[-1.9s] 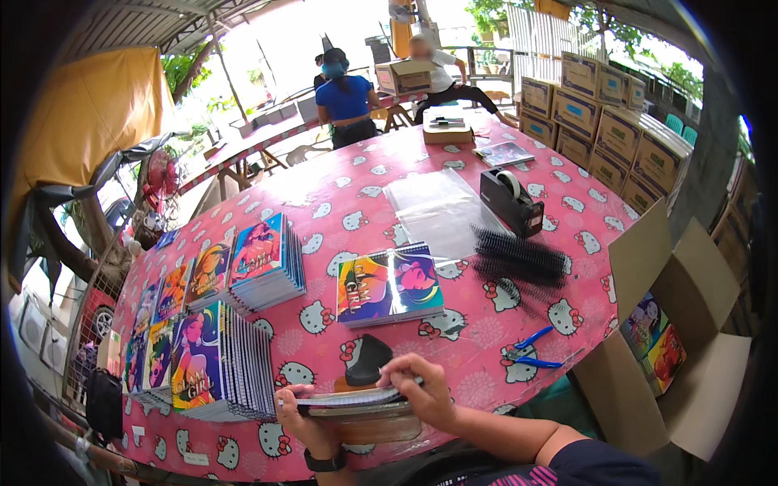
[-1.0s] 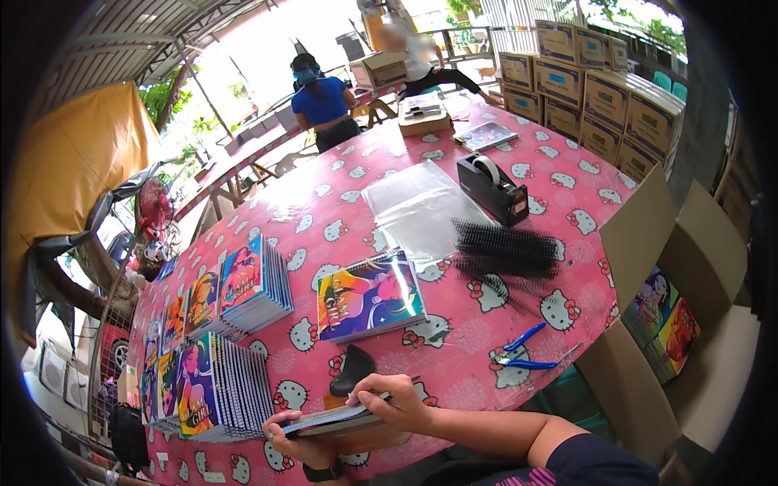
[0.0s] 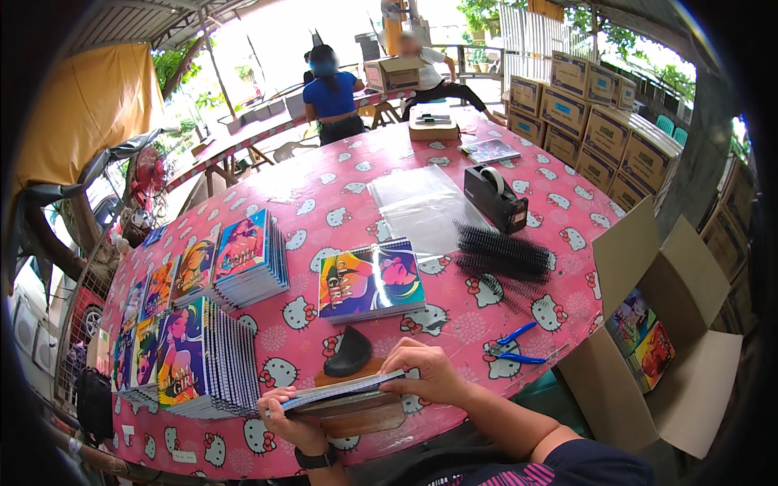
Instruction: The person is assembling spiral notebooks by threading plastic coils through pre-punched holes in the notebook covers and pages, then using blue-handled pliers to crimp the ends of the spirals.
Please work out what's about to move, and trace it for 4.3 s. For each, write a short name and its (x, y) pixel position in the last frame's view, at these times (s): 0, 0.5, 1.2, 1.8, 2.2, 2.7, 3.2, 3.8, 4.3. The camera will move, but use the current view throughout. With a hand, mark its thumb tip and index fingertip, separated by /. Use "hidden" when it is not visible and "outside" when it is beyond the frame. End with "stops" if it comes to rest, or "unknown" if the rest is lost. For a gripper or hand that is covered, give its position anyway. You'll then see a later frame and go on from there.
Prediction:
colorful Glam Girl notebook: (340, 394) (337, 392) (343, 390) (334, 379) (338, 379) (333, 378) stops
black curved rubber pad: (348, 352) (348, 352) (404, 333) (419, 336) stops
black plastic spiral coil: hidden hidden hidden hidden hidden (486, 262) (437, 355) stops
left hand: (269, 404)/(285, 405) (269, 408)/(257, 381) (314, 411)/(295, 390) (274, 374)/(275, 362) (275, 372)/(275, 358) (382, 380)/(369, 355) (388, 376)/(382, 365) (392, 371)/(390, 364) (402, 376)/(398, 364)
right hand: (384, 388)/(387, 374) (384, 354)/(380, 345) (429, 353)/(411, 339) (480, 285)/(482, 274) (491, 267)/(488, 256) (492, 258)/(485, 243) (432, 360)/(421, 348) (426, 358)/(415, 347) (422, 365)/(402, 340)

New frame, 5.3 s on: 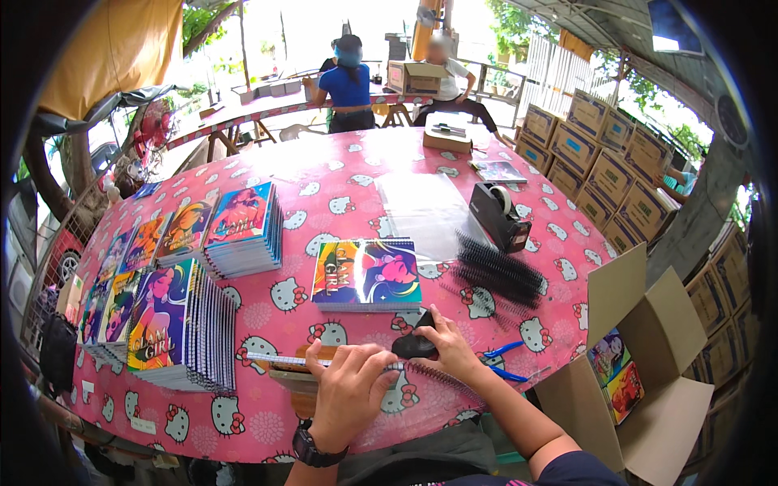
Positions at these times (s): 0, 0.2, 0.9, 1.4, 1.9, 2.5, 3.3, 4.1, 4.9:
colorful Glam Girl notebook: (323, 364) (324, 365) (325, 368) (329, 372) (326, 370) (331, 367) (333, 363) (323, 379) (215, 313)
black curved rubber pad: (417, 340) (418, 339) (399, 340) (387, 345) (372, 348) (342, 329) (316, 329) hidden hidden
black plastic spiral coil: (438, 374) (438, 374) (426, 380) (437, 372) (403, 370) (368, 355) (348, 356) (336, 366) (289, 308)
left hand: (399, 371)/(391, 357) (399, 370)/(389, 351) (368, 379)/(351, 344) (345, 375)/(318, 332) (312, 366)/(266, 327) (288, 360)/(275, 341) (279, 356)/(272, 338) (319, 371)/(294, 354) (236, 366)/(201, 337)
right hand: (413, 361)/(418, 333) (413, 360)/(418, 333) (414, 353)/(394, 350) (392, 349)/(379, 345) (371, 346)/(359, 341) (347, 333)/(342, 325) (317, 340)/(308, 329) (318, 378)/(301, 347) (251, 193)/(253, 159)

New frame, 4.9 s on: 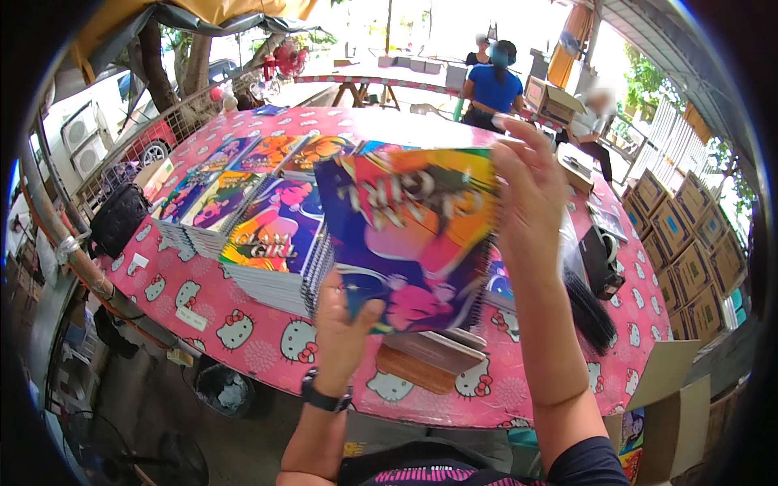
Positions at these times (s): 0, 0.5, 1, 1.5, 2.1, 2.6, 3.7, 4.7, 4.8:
colorful Glam Girl notebook: (411, 237) (285, 226) (288, 219) stops
colorful Glam Girl notebook: (500, 279) (500, 279) (500, 279) (494, 268) (447, 312) (433, 323) stops
black plastic spiral coil: (483, 261) (326, 247) (327, 231) stops
black plastic spiral coil: hidden hidden hidden hidden hidden hidden (527, 335) (523, 349) (523, 351)
left hand: (374, 296)/(337, 256) (224, 237)/(234, 231) (199, 252)/(207, 235) (338, 338)/(314, 318) (389, 296)/(384, 288) (369, 293)/(366, 264) (499, 356)/(492, 337) (486, 350)/(493, 337) (487, 349)/(493, 337)
right hand: (492, 152)/(494, 126) (334, 184)/(329, 178) (348, 180)/(349, 171) (524, 288)/(536, 287) (490, 346)/(513, 340) (486, 346)/(498, 317) (532, 348)/(525, 329) (518, 354)/(514, 343) (518, 354)/(513, 341)

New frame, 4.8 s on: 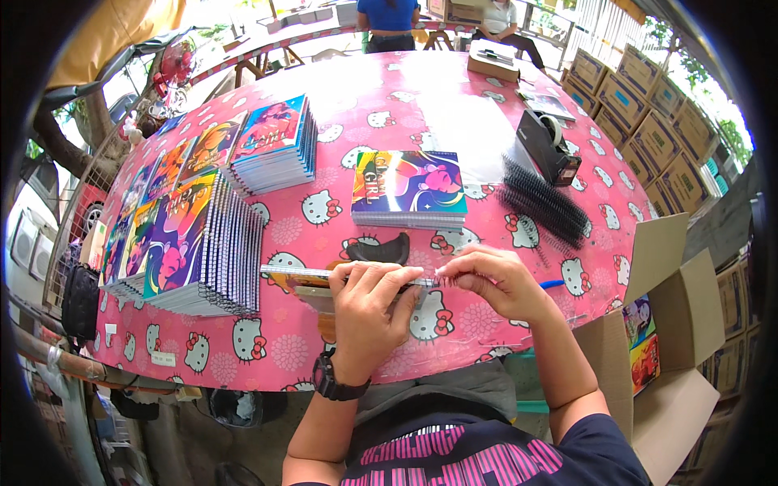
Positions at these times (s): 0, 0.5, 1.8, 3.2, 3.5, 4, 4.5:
colorful Glam Girl notebook: (346, 279) (337, 284) (347, 284) (347, 284) (353, 286) (373, 279) (376, 280)
black curved rubber pad: (379, 250) (376, 254) (438, 274) (393, 280) (393, 269) (377, 257) (374, 258)
black plastic spiral coil: (462, 279) (456, 305) (463, 296) (438, 302) (427, 293) (410, 283) (403, 281)
left hand: (417, 290)/(416, 275) (427, 305)/(419, 280) (392, 297)/(370, 251) (303, 275)/(282, 251) (306, 268)/(275, 242) (310, 268)/(292, 244) (316, 266)/(299, 242)
right hand: (457, 285)/(443, 272) (392, 255)/(392, 236) (448, 271)/(422, 260) (400, 282)/(377, 268) (393, 277)/(374, 260) (384, 262)/(365, 256) (371, 273)/(354, 257)

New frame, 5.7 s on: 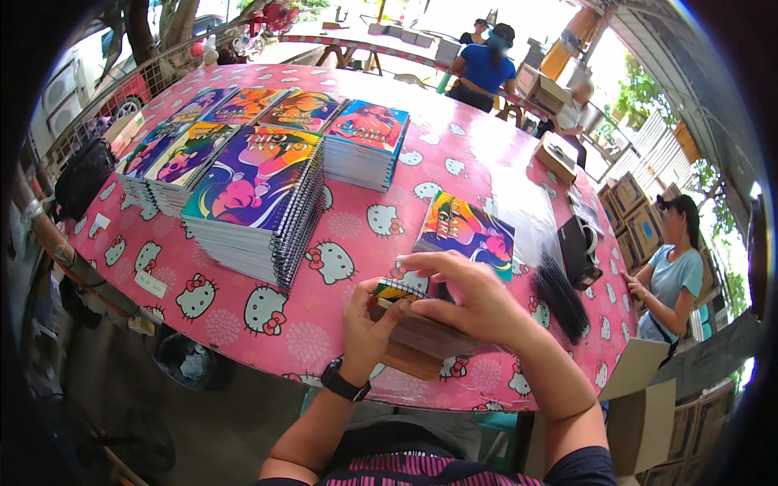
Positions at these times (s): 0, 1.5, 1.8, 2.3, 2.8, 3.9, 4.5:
colorful Glam Girl notebook: (432, 316) (272, 170) (251, 173) (258, 165) stops
colorful Glam Girl notebook: (468, 233) (468, 233) (467, 235) (496, 233) (447, 289) (397, 309) (394, 318)
black plastic spiral coil: (438, 305) (319, 182) (295, 185) (302, 180) stops
left hand: (404, 303)/(391, 283) (209, 182)/(203, 179) (185, 192)/(187, 184) (204, 194)/(167, 166) (386, 289)/(380, 282) (349, 282)/(357, 249) (359, 275)/(368, 276)
right hand: (418, 311)/(408, 263) (505, 234)/(514, 217) (502, 252)/(521, 251) (529, 259)/(539, 253) (505, 310)/(513, 289) (479, 339)/(474, 306) (535, 308)/(545, 299)

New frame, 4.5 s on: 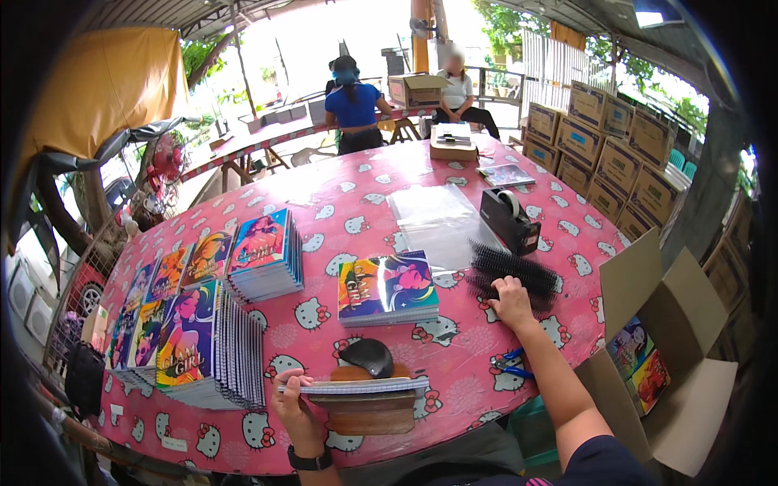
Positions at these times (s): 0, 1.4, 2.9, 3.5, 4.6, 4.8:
black curved rubber pad: (368, 357) (368, 357) (413, 350) (419, 356) (408, 357) (399, 366)
black plastic spiral coil: hidden (457, 360) (457, 393) (457, 393) (457, 383) (446, 387)
left hand: (290, 378)/(300, 374) (429, 376)/(413, 362) (425, 386)/(414, 379) (424, 388)/(413, 371) (390, 393)/(365, 354) (373, 392)/(343, 353)
right hand: (492, 298)/(496, 285) (441, 370)/(443, 360) (421, 380)/(413, 352) (431, 382)/(406, 355) (412, 362)/(410, 355) (414, 373)/(399, 365)

